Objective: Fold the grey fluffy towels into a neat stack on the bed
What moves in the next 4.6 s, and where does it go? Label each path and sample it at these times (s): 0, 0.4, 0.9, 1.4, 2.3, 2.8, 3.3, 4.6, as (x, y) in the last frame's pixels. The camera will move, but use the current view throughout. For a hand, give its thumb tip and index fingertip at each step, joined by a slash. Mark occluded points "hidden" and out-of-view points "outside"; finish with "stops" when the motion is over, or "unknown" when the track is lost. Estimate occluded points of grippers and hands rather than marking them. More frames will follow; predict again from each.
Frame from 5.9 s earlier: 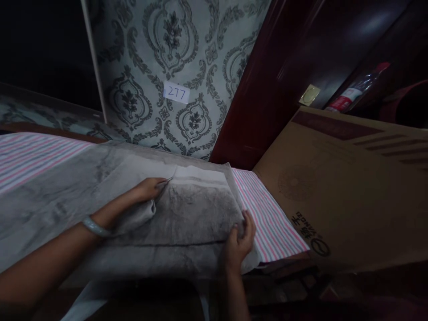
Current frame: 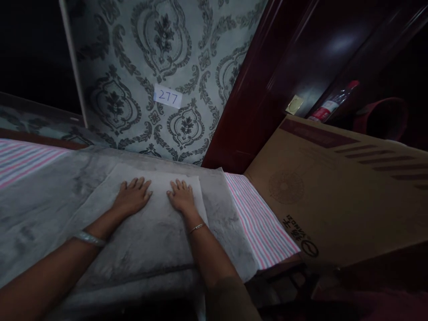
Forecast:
left hand: (149, 194)/(148, 184) (144, 185)/(139, 176) (137, 184)/(132, 174) (136, 243)/(146, 219) (103, 243)/(107, 217) (104, 239)/(110, 216) (116, 243)/(120, 217) (141, 245)/(143, 219)
right hand: (168, 193)/(171, 184) (179, 187)/(186, 180) (180, 192)/(186, 185) (156, 233)/(163, 211) (208, 241)/(208, 236) (208, 235)/(210, 241) (204, 227)/(204, 216) (176, 206)/(185, 195)

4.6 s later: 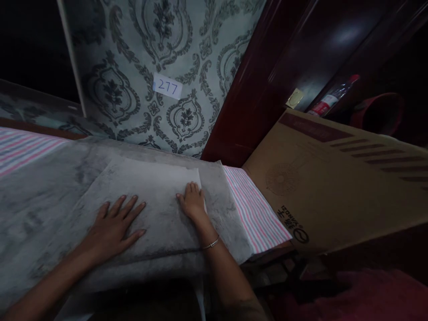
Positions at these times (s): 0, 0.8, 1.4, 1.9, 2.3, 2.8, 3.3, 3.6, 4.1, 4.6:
left hand: (142, 229)/(144, 206) (141, 231)/(148, 207) (140, 181)/(135, 171) (144, 184)/(137, 171) (145, 185)/(139, 172) (146, 185)/(139, 172) (145, 185)/(139, 171) (146, 184)/(139, 171) (154, 222)/(155, 197) (155, 240)/(153, 209)
right hand: (176, 195)/(185, 184) (180, 185)/(190, 177) (181, 186)/(189, 178) (150, 182)/(147, 172) (177, 175)/(182, 169) (185, 175)/(191, 169) (159, 197)/(160, 185) (187, 191)/(192, 182) (185, 193)/(190, 183) (184, 216)/(190, 200)

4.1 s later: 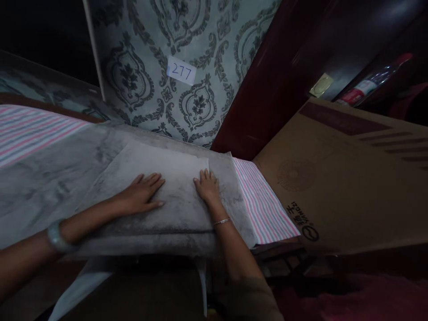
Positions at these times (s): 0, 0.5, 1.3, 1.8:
left hand: (163, 202)/(164, 180) (163, 218)/(162, 191) (146, 223)/(151, 197) (92, 198)/(91, 185)
right hand: (193, 179)/(198, 170) (191, 200)/(197, 186) (193, 202)/(199, 187) (194, 202)/(199, 188)

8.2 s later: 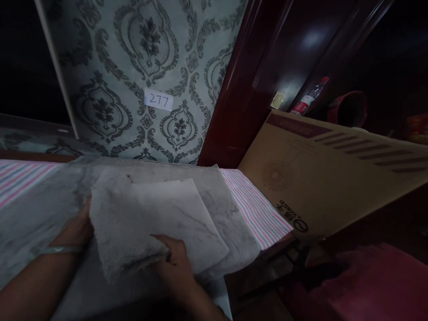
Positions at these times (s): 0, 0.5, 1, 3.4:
grey fluffy towel: (155, 225) (165, 226) (189, 223) outside
right hand: (141, 257)/(134, 249) (171, 256)/(165, 266) (238, 244)/(228, 234) unknown

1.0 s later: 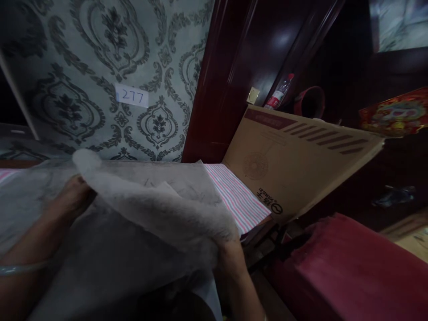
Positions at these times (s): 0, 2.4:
grey fluffy towel: (160, 214) (426, 309)

